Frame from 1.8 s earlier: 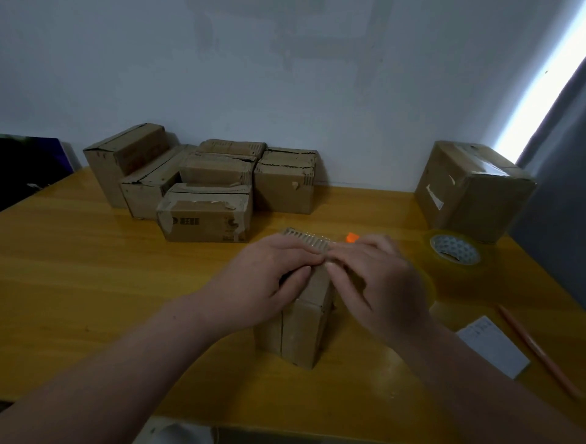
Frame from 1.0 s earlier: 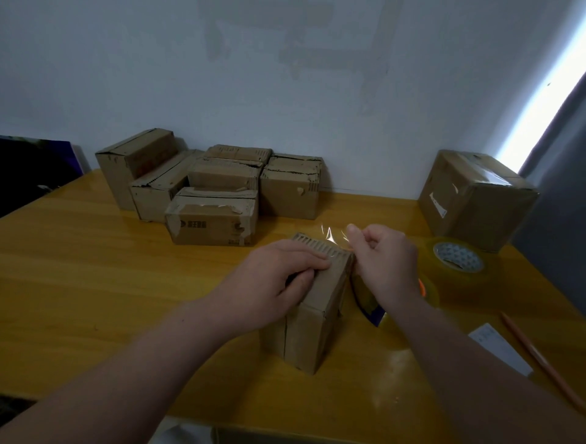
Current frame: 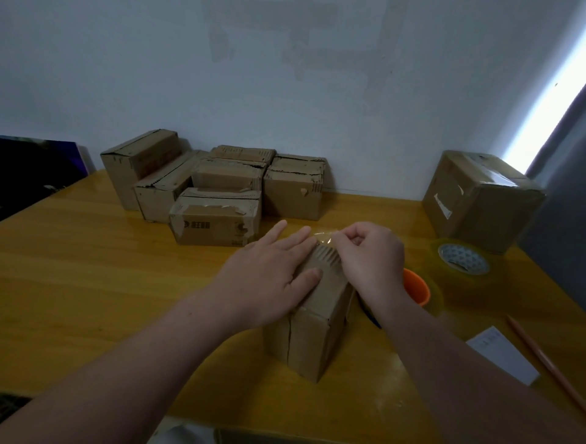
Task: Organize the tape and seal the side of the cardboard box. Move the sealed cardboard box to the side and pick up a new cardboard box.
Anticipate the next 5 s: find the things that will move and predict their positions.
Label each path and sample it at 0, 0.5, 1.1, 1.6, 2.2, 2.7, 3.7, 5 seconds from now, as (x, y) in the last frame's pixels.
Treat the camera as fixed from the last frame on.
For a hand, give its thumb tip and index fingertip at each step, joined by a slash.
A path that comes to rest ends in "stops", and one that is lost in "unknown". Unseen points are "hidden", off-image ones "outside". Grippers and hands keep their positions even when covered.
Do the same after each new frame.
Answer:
small taped cardboard box: (309, 311) (313, 317) (315, 315) (317, 321) (327, 333) (317, 322) (363, 179) (406, 174)
left hand: (324, 265)/(323, 227) (335, 278)/(339, 250) (323, 276)/(316, 280) (316, 265)/(317, 264) (335, 271)/(326, 255) (330, 306)/(310, 235) (303, 191)/(303, 160) (311, 195)/(313, 172)
right hand: (337, 229)/(335, 240) (341, 234)/(337, 241) (337, 244)/(317, 234) (326, 273)/(305, 238) (373, 275)/(358, 275) (360, 259)/(354, 263) (362, 202)/(371, 145) (387, 195)/(371, 169)

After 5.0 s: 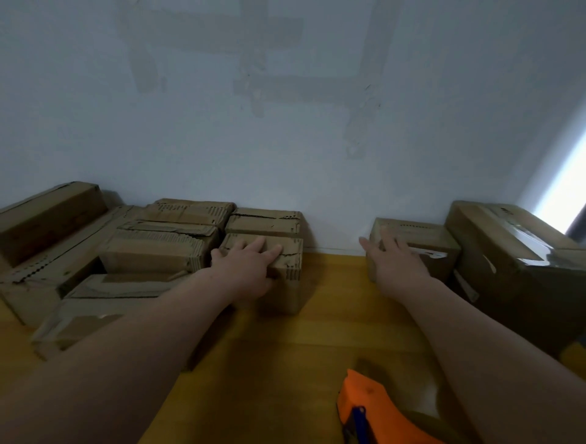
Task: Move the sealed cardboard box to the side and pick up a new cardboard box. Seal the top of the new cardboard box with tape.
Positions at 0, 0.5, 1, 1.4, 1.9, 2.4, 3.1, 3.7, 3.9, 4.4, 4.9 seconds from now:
small taped cardboard box: (414, 249) (450, 320) stops
small cardboard box with a torn patch: (264, 271) (264, 354) outside outside outside outside hidden hidden hidden hidden hidden
orange and blue tape dispenser: (385, 421) (385, 421) (405, 427) (422, 436) (432, 415) outside outside outside outside outside outside
left hand: (278, 277)/(281, 240) (283, 364)/(289, 306) outside/(268, 412) outside/(266, 429) outside/(265, 436) outside outside outside outside outside outside
right hand: (386, 269)/(361, 231) (361, 386)/(383, 386) outside/(385, 415) outside/(434, 428) outside/(451, 392) outside outside unknown

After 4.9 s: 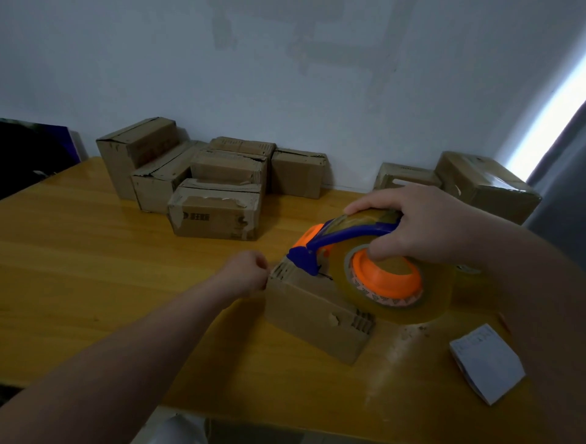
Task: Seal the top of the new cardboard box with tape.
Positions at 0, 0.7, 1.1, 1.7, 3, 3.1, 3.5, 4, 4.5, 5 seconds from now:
small cardboard box with a torn patch: (319, 311) (325, 310) (332, 309) (316, 300) (296, 296) (297, 296) (293, 296) (289, 293) (288, 293) (298, 294)
orange and blue tape dispenser: (378, 262) (383, 259) (414, 273) (406, 298) (407, 319) (406, 313) (406, 314) (405, 320) (415, 312) (384, 275)
left hand: (274, 269)/(276, 269) (324, 289)/(336, 256) (331, 289)/(336, 257) (334, 307)/(340, 251) (316, 296)/(320, 240) (316, 298)/(323, 241) (318, 300)/(324, 241) (324, 302)/(325, 243) (324, 294)/(341, 252) (327, 281)/(279, 228)
right hand: (357, 251)/(334, 212) (360, 250)/(353, 208) (406, 267)/(392, 217) (409, 319)/(397, 258) (396, 316)/(371, 276) (395, 310)/(368, 272) (402, 302)/(367, 279) (396, 296)/(387, 290) (391, 286)/(386, 268) (372, 270)/(392, 235)

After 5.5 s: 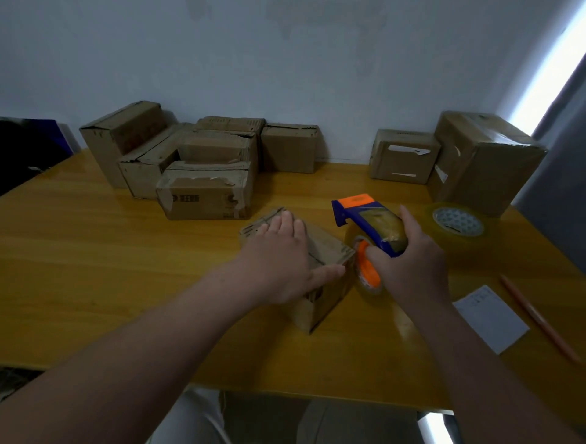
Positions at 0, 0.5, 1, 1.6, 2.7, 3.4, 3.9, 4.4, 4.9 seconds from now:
small cardboard box with a torn patch: (299, 269) (302, 265) (295, 246) (286, 241) (286, 241) (286, 241) (285, 236) (284, 230) (292, 234)
orange and blue tape dispenser: (377, 243) (381, 247) (385, 253) (395, 245) (402, 263) (378, 278) (376, 279) (361, 283) (396, 280)
left hand: (343, 267)/(303, 214) (320, 282)/(351, 233) (289, 263)/(332, 223) (328, 184)/(330, 214) (241, 219)/(240, 233) (249, 234)/(250, 251) (250, 242)/(252, 216) (287, 264)/(307, 222) (291, 268)/(310, 224)
right hand: (362, 241)/(403, 200) (363, 251)/(402, 232) (378, 268)/(401, 233) (392, 279)/(413, 222) (407, 283)/(386, 214) (384, 303)/(367, 238) (382, 304)/(365, 237) (364, 308)/(351, 238) (399, 301)/(383, 228)

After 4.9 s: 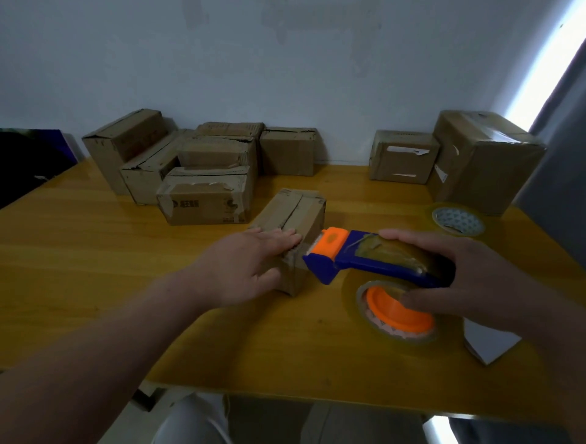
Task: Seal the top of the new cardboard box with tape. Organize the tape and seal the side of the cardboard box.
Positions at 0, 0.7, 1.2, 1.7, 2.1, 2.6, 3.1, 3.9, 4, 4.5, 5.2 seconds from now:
small cardboard box with a torn patch: (287, 238) (290, 237) (288, 236) (286, 239) (276, 237) (271, 288) (277, 286) (277, 287) (277, 285) (277, 284) (260, 283)
orange and blue tape dispenser: (389, 282) (377, 296) (370, 301) (392, 258) (378, 246) (386, 250) stops
left hand: (287, 272)/(306, 228) (277, 267)/(306, 225) (278, 255)/(308, 219) (276, 252)/(307, 220) (271, 214)/(291, 199) (303, 216)/(315, 197) (311, 259)/(314, 228) (319, 286)/(309, 257) (318, 286)/(308, 257) (320, 285)/(311, 256) (277, 249)/(256, 231)
right hand: (394, 304)/(377, 231) (368, 302)/(344, 252) (368, 283)/(339, 260) (368, 244)/(382, 210) (363, 263)/(364, 220) (318, 241)/(309, 218) (311, 262)/(317, 217) (339, 249)/(312, 229) (338, 245)/(309, 229) (298, 226)/(299, 227) (282, 205)/(287, 213)

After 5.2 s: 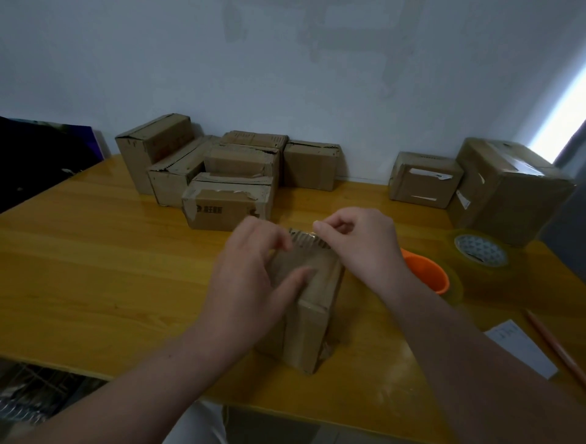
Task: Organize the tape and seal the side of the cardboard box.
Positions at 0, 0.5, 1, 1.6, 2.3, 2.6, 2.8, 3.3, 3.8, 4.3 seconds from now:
small cardboard box with a torn patch: (301, 302) (300, 303) (300, 304) (296, 303) (299, 305) (297, 306) (294, 308) (294, 287) (290, 284) (300, 243)
left hand: (312, 267)/(291, 247) (310, 263)/(306, 219) (313, 263)/(318, 225) (299, 290)/(302, 258) (303, 293)/(300, 262) (307, 289)/(298, 264) (306, 281)/(297, 264) (321, 259)/(294, 221) (298, 264)/(278, 221) (290, 265)/(258, 193)
right hand: (313, 221)/(316, 229) (318, 218)/(320, 231) (315, 220)/(314, 234) (315, 236)/(291, 224) (349, 257)/(324, 245) (336, 253)/(315, 228) (314, 257)/(292, 239) (357, 254)/(349, 234) (315, 319)/(311, 296) (341, 257)/(334, 235)

